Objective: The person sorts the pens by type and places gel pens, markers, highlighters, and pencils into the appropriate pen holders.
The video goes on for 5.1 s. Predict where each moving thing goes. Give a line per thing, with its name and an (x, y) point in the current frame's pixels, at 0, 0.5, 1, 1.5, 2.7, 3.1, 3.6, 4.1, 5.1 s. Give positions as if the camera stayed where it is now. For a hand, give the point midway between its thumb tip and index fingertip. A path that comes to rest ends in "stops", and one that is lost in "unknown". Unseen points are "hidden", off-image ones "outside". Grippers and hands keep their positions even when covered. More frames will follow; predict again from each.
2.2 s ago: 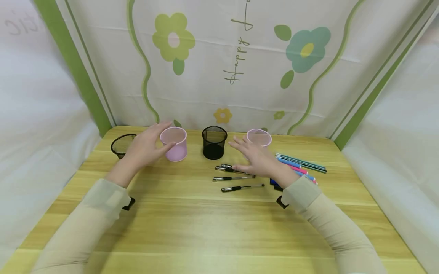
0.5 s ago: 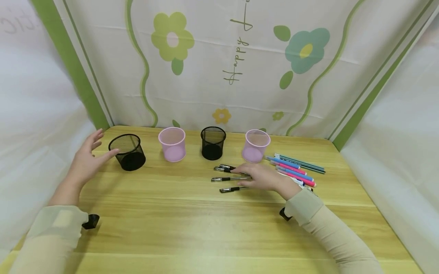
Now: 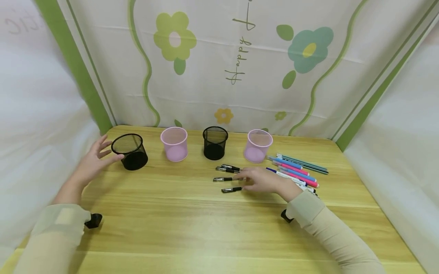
black gel pen: (241, 188) (241, 188) (242, 187) (242, 187) (238, 179) (235, 174) (226, 168) (214, 163) (190, 156)
left hand: (109, 144) (116, 146) (120, 147) (123, 146) stops
right hand: (238, 186) (239, 188) (238, 189) (239, 188) (238, 180) (234, 175) (222, 167) (211, 163) (187, 153)

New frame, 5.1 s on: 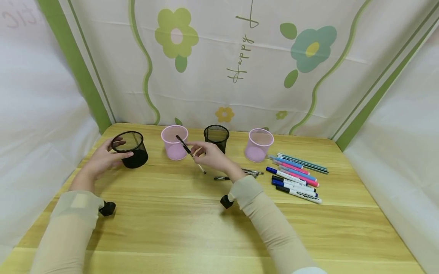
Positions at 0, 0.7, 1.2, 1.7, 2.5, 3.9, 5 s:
black gel pen: (191, 155) (175, 142) (171, 136) (157, 129) (141, 147) stops
left hand: (125, 144) (125, 144) (125, 145) (125, 144) (125, 144) (125, 145) (133, 149)
right hand: (188, 152) (173, 140) (169, 136) (153, 130) (147, 133) (175, 146) (211, 166)

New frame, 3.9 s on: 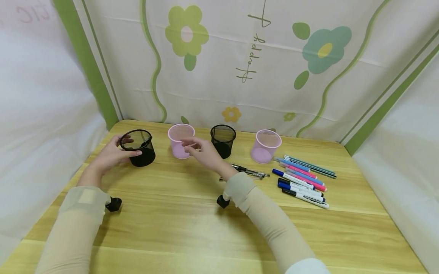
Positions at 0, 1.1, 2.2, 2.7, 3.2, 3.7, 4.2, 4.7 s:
black gel pen: (223, 179) (223, 179) (223, 179) (241, 179) (240, 179) (241, 176) (241, 173) (236, 170)
left hand: (132, 142) (139, 146) stops
right hand: (182, 145) (217, 166) (236, 178) (238, 179) (237, 179) (237, 175) (235, 171) (232, 168)

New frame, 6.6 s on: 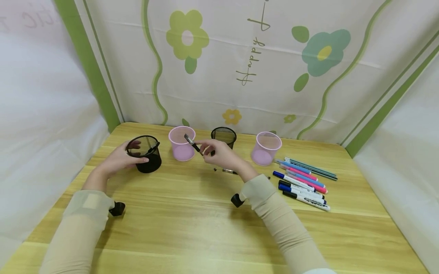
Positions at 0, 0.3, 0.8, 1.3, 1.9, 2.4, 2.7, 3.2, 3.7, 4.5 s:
black gel pen: (200, 152) (194, 149) (183, 144) (172, 139) (158, 141) (156, 147) stops
right hand: (198, 151) (193, 148) (180, 144) (170, 140) (155, 142) (155, 145) (157, 145) (156, 146) (167, 145) (191, 151)

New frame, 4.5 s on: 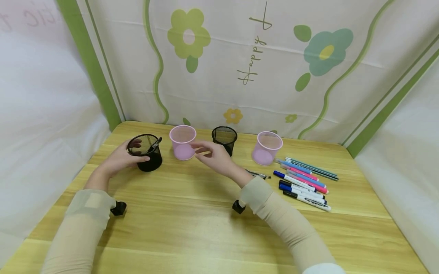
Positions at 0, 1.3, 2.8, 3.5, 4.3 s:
black gel pen: (257, 176) (257, 176) (243, 173) stops
right hand: (192, 150) (226, 163) (242, 173) stops

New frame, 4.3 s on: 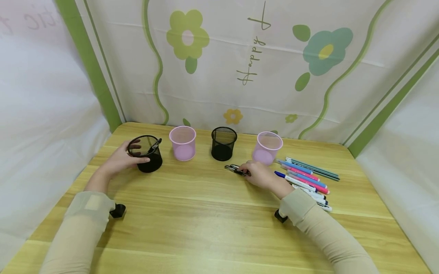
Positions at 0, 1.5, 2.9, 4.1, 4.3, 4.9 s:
black gel pen: (244, 174) (243, 173) (238, 166) (203, 151) (196, 150) (175, 139)
right hand: (242, 175) (242, 174) (236, 165) (201, 149) (194, 148) (173, 138)

